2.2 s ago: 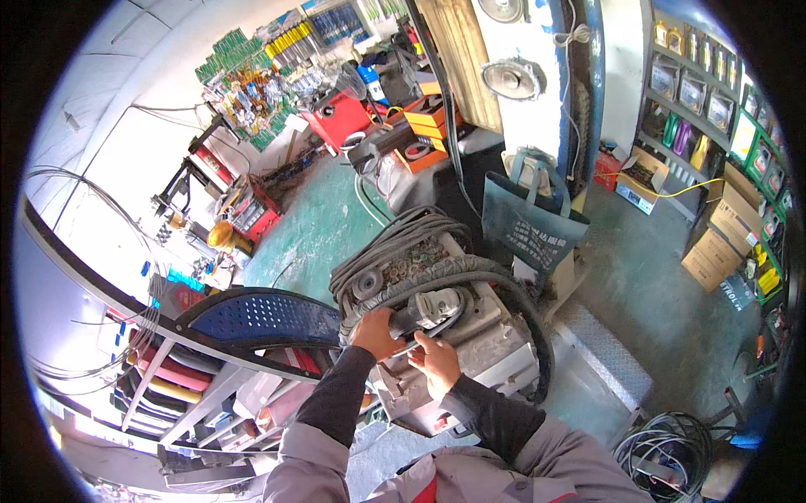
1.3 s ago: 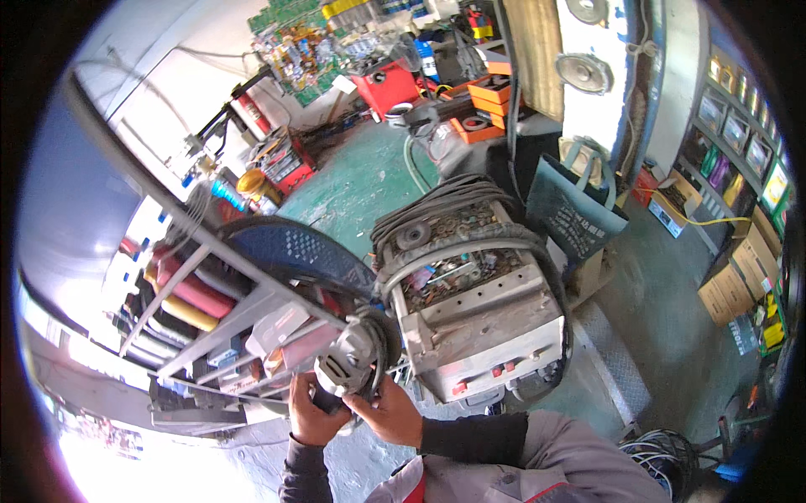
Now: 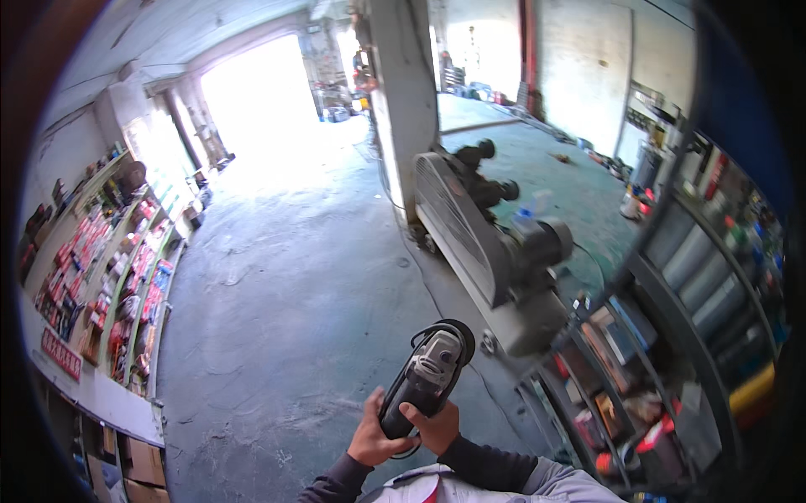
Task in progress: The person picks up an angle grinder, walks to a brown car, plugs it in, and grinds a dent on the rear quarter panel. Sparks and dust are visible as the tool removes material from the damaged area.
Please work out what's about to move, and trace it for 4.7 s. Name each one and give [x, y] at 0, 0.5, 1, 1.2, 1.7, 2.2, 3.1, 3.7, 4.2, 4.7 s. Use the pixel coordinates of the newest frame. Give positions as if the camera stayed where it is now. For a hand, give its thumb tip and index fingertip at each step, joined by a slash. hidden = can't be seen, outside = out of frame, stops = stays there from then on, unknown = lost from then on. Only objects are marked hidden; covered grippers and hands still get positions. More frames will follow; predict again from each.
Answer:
corded angle grinder: [424, 377] [331, 276] [304, 217] [296, 193] [296, 174] [285, 155] [294, 148] [291, 139] [289, 131] [291, 122]
left hand: [415, 435]/[384, 392] [352, 314]/[347, 305] [314, 226]/[317, 228] [304, 195]/[311, 197] [300, 168]/[306, 169] [287, 148]/[293, 150] [290, 137]/[295, 136] [289, 130]/[293, 130] [287, 125]/[290, 124] [289, 115]/[292, 114]
right hand: [403, 407]/[411, 399] [330, 288]/[336, 290] [316, 228]/[319, 235] [316, 196]/[311, 206] [308, 179]/[301, 185] [295, 164]/[292, 169] [301, 162]/[300, 163] [299, 151]/[299, 151] [296, 138]/[295, 139] [297, 133]/[296, 133]

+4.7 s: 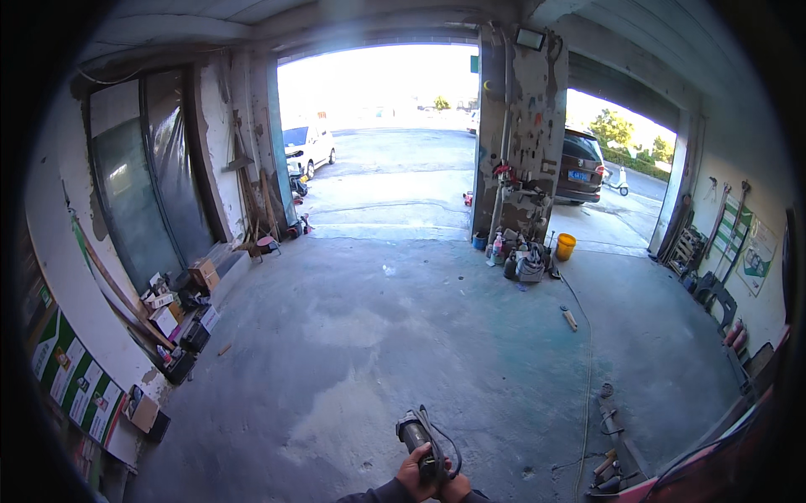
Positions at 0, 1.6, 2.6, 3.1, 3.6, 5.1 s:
corded angle grinder: [419, 445] [397, 241] [415, 190] [410, 178] [416, 173] [408, 165]
left hand: [425, 447]/[438, 455] [391, 233]/[402, 233] [416, 185]/[421, 187] [410, 174]/[414, 175] [415, 171]/[419, 171] [410, 162]/[413, 162]
right hand: [429, 489]/[423, 482] [404, 252]/[404, 252] [419, 199]/[419, 200] [416, 185]/[415, 185] [421, 176]/[420, 176] [415, 169]/[415, 169]

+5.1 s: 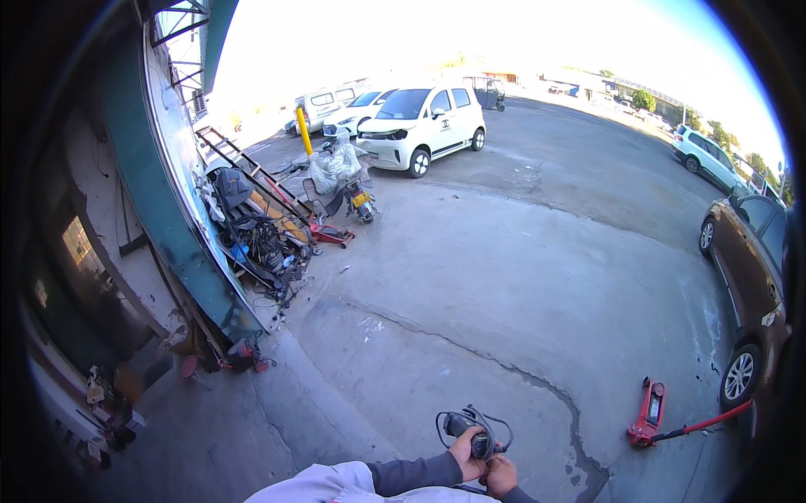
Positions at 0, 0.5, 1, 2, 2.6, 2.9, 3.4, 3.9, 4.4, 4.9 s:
corded angle grinder: [469, 433] [478, 361] [499, 301] [549, 231] [557, 214] [571, 214] [601, 209] [617, 203] [624, 199] [634, 196]
left hand: [480, 430]/[494, 440] [485, 356]/[500, 364] [505, 297]/[516, 300] [553, 231]/[561, 234] [561, 209]/[568, 210] [575, 210]/[581, 212] [603, 206]/[607, 209] [616, 203]/[618, 208] [619, 200]/[620, 208] [615, 195]/[618, 202]
right hand: [487, 461]/[484, 464] [497, 388]/[493, 390] [517, 321]/[515, 322] unknown

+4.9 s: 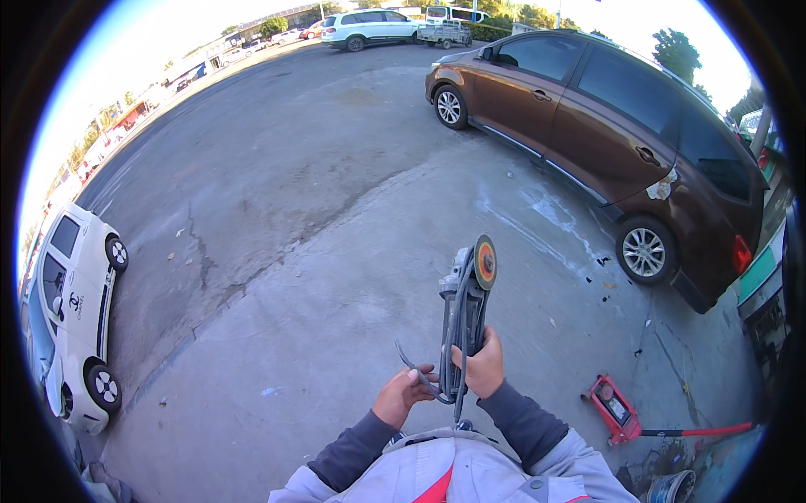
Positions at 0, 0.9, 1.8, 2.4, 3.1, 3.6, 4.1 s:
corded angle grinder: [465, 314] [465, 325] [406, 333] [319, 314] [270, 317] [280, 369] [216, 371]
left hand: [415, 373]/[431, 369] [424, 341]/[455, 340] [398, 369]/[384, 327] [309, 315]/[322, 308] [282, 344]/[264, 334] [270, 376]/[274, 353] [226, 378]/[215, 372]
right hand: [448, 347]/[467, 335] [460, 359]/[474, 343] [518, 305]/[514, 310] [534, 366]/[542, 370] [678, 327]/[670, 335] [650, 316]/[647, 327] [711, 346]/[713, 352]

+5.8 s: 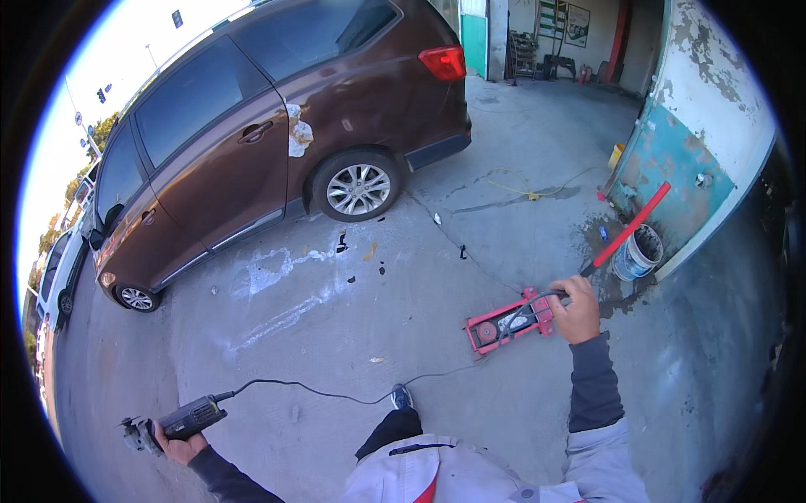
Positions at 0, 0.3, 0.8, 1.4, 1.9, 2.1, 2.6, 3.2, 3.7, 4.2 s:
corded angle grinder: [179, 424] [199, 278] [250, 177] [382, 144] [455, 139] [463, 142] [488, 166] [471, 186] [471, 186] [465, 190]
yellow extension cord with socket: [533, 196] [533, 196] [533, 196] [533, 196] [533, 196] [533, 196] [533, 196] [532, 200] [529, 196] [504, 195]
left hand: [153, 427]/[156, 422] [185, 272]/[186, 266] [247, 167]/[244, 167] [388, 147]/[383, 146] [458, 142]/[453, 139] [468, 145]/[461, 143] [495, 166]/[485, 166] [477, 189]/[470, 187] [476, 191]/[470, 188] [471, 194]/[464, 192]
right hand: [555, 301]/[556, 294] [556, 219]/[563, 218] [547, 169]/[551, 166] [508, 216]/[513, 220] [547, 186]/[552, 195] [553, 186]/[556, 195] [544, 189]/[547, 194] [527, 198]/[528, 197] [523, 198]/[533, 195] [506, 199]/[514, 199]

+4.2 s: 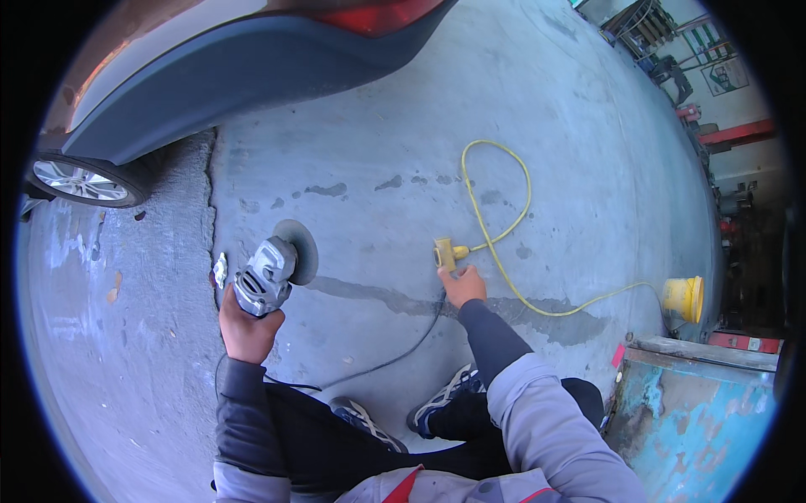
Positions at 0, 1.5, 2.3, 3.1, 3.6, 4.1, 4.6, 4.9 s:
corded angle grinder: [267, 277] [380, 304] [389, 319] [393, 317] [394, 315] [394, 315] [351, 316] [314, 317]
yellow extension cord with socket: [446, 254] [410, 290] [415, 306] [418, 304] [418, 303] [418, 303] [408, 302] [407, 302]
left hand: [274, 310]/[257, 285] [382, 305]/[387, 294] [394, 311]/[398, 304] [392, 300]/[405, 299] [389, 298]/[402, 298] [390, 297]/[406, 298] [351, 302]/[355, 301] [328, 314]/[319, 309]
right hand: [441, 273]/[465, 274] [413, 310]/[428, 287] [425, 314]/[425, 311] [430, 314]/[433, 310] [422, 317]/[430, 319] [420, 311]/[430, 305] [410, 308]/[416, 302] [394, 305]/[415, 289]

